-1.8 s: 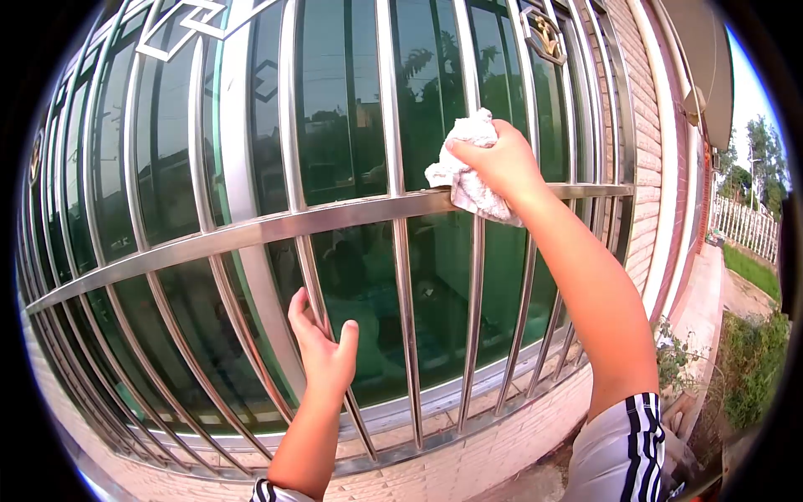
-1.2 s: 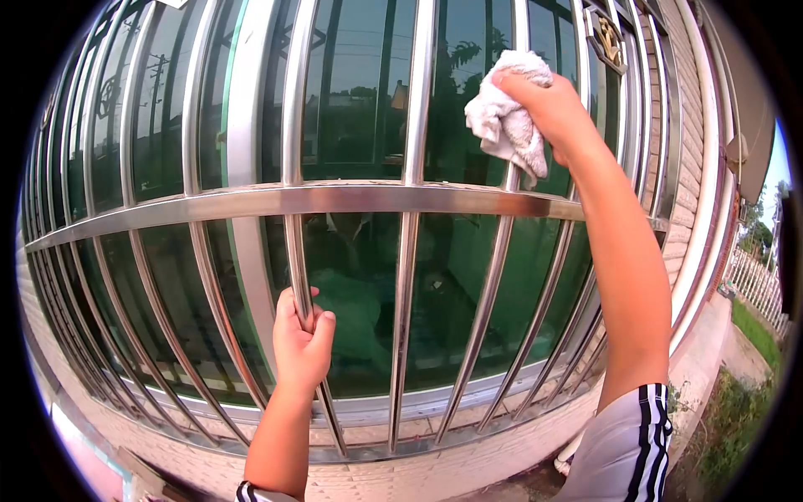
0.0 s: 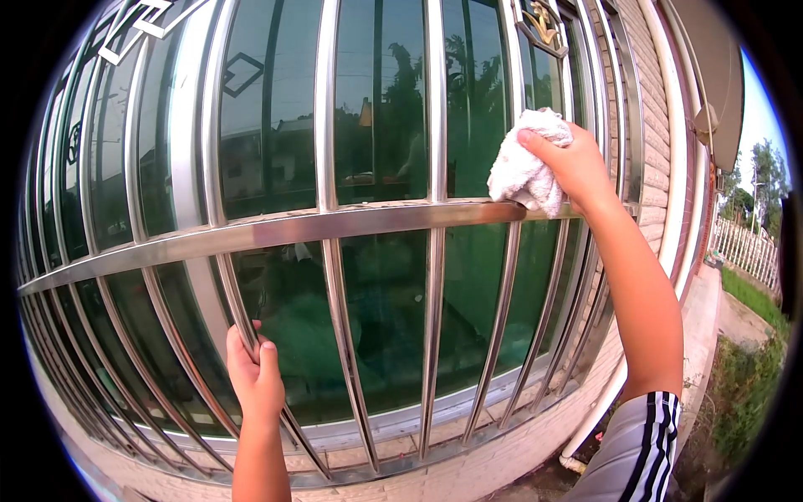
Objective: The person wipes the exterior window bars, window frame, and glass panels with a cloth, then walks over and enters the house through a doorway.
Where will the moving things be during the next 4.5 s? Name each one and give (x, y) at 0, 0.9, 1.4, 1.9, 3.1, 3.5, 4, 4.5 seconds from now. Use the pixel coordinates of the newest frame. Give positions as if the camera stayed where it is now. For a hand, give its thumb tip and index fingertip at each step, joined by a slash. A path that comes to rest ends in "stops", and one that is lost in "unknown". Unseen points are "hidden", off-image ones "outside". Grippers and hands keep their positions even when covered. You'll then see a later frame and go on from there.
white cleaning cloth: (527, 163) (545, 16) (622, 84) (566, 112) (533, 108) (585, 205) (620, 179) (554, 256)
right hand: (530, 123)/(534, 118) (545, 1)/outside (614, 77)/(619, 83) (567, 124)/(567, 100) (556, 115)/(543, 96) (584, 195)/(571, 175) (615, 168)/(622, 149) (553, 284)/(550, 261)

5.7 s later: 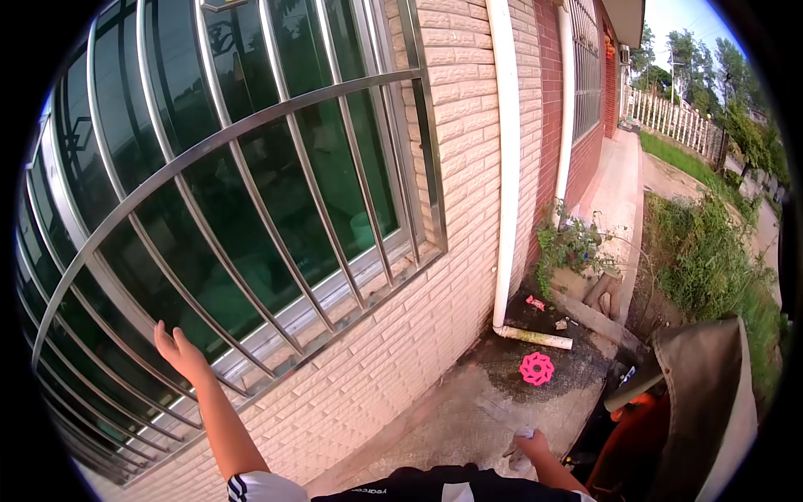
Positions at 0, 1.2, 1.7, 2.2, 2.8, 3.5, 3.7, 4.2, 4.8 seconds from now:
white cleaning cloth: (521, 444) hidden (512, 345) (484, 322) (441, 163) (324, 68) (310, 25) (319, 52) outside

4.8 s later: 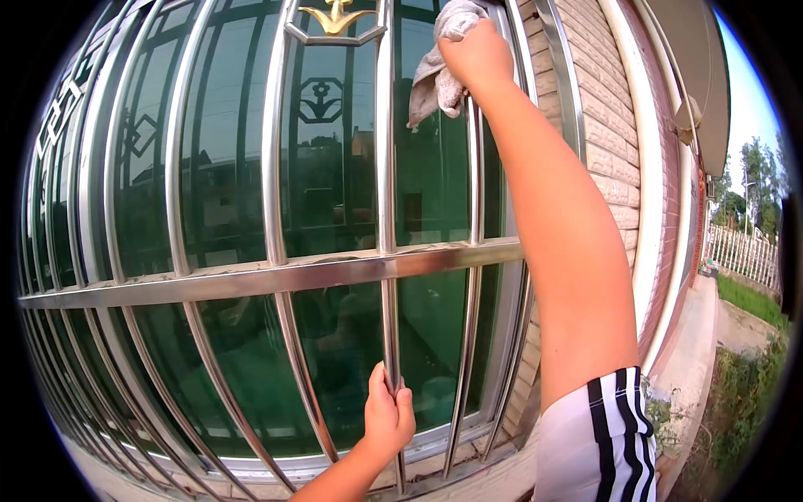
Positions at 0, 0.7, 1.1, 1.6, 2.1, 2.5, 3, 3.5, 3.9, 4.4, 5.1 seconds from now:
white cleaning cloth: (443, 65) (512, 192) (497, 44) (521, 202) (528, 97) (537, 3) (495, 79) (490, 95) (492, 149) (487, 200) (487, 256)
left hand: (404, 389)/(390, 363) (402, 388)/(383, 361) (402, 386)/(382, 364) (401, 389)/(384, 362) (400, 391)/(383, 365) (400, 393)/(379, 371) (399, 396)/(378, 370) (403, 394)/(381, 373) (404, 391)/(371, 372) (517, 351)/(520, 338) (510, 284)/(482, 269)
right hand: (441, 47)/(475, 43) (514, 163)/(528, 156) (505, 27)/(513, 32) (518, 191)/(529, 178) (546, 77)/(557, 73) (521, 4)/(530, 8) (468, 33)/(465, 21) (470, 73)/(456, 59) (486, 143)/(468, 126) (491, 207)/(475, 193) (495, 241)/(483, 242)

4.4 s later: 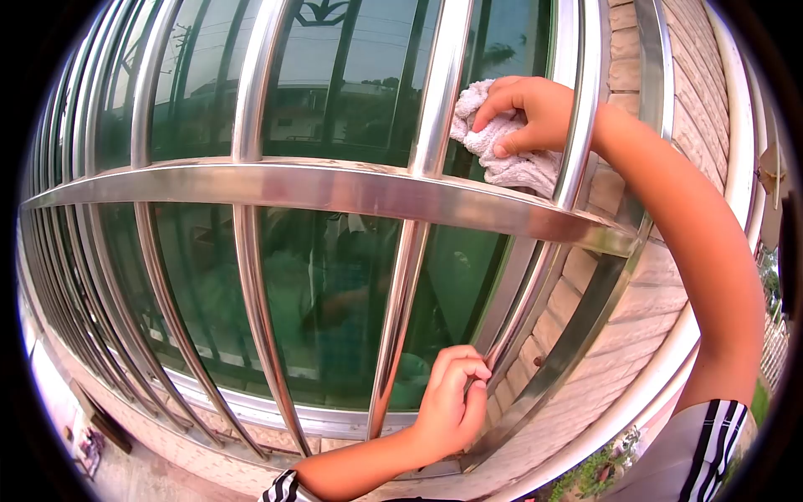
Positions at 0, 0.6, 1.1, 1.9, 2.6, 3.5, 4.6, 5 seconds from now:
white cleaning cloth: (501, 138) (481, 225) (439, 345) (428, 400) (429, 433) outside hidden hidden
left hand: (478, 383)/(488, 367) (501, 279)/(473, 243) (450, 341)/(437, 324) (441, 399)/(419, 370) (452, 444)/(407, 414) (158, 491)/(173, 481) unknown
right hand: (504, 150)/(483, 125) (500, 205)/(484, 202) (582, 417)/(584, 396) (526, 49)/(524, 38) (512, 48)/(514, 47) outside outside unknown

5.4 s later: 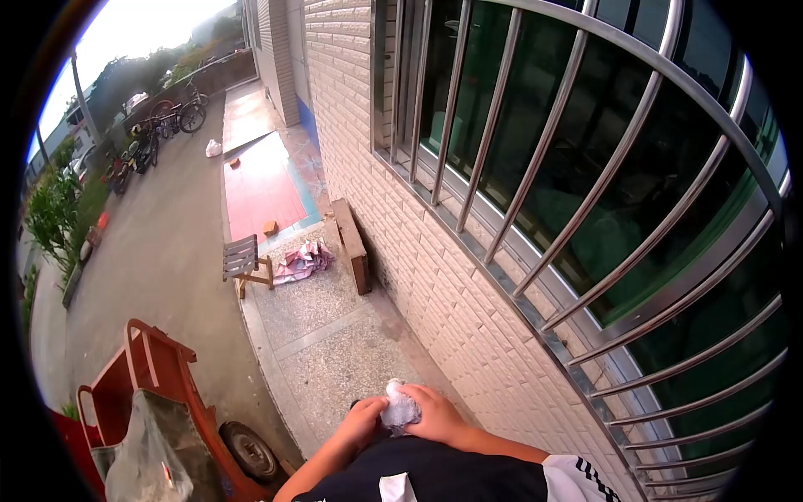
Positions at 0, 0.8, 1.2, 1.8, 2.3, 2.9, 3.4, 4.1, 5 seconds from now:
white cleaning cloth: (399, 407) (395, 292) (413, 232) (410, 104) (440, 31) outside (420, 128) outside (452, 140)
left hand: (384, 401)/(395, 401) (364, 295)/(368, 295) (410, 230)/(410, 230) (405, 102)/(407, 93) (433, 33)/(429, 25) outside (421, 139)/(414, 121) outside (445, 154)/(454, 157)
right hand: (404, 424)/(398, 390) (393, 300)/(404, 276) (403, 248)/(414, 221) (476, 169)/(492, 146) (491, 132)/(503, 130) (491, 138)/(503, 137) (490, 136)/(500, 133) (479, 125)/(500, 131) (508, 133)/(494, 134)

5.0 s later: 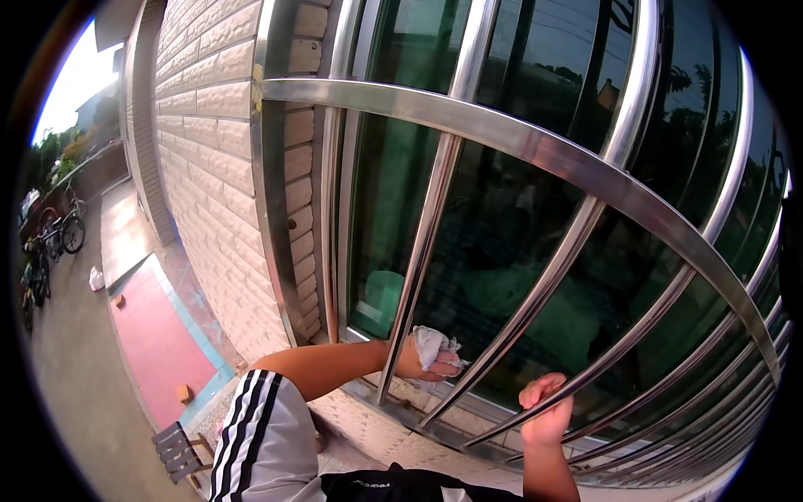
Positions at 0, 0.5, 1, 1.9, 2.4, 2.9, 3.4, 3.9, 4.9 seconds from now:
white cleaning cloth: (434, 348) (530, 89) (532, 278) (501, 306) (543, 283) (628, 170) (572, 235) (445, 389) (733, 234)
left hand: (432, 375)/(447, 376) (534, 113)/(545, 77) (519, 299)/(547, 294) (490, 308)/(491, 285) (393, 257)/(450, 248) (425, 314)/(434, 290) (411, 318)/(434, 288) (410, 319)/(434, 286) (410, 320)/(430, 282)
right hand: (565, 380)/(544, 384) (573, 385)/(540, 395) (571, 395)/(537, 394) (512, 353)/(525, 332) (537, 317)/(531, 304) (587, 218)/(600, 178) (576, 270)/(578, 223) (473, 399)/(466, 391) (684, 231)/(709, 223)

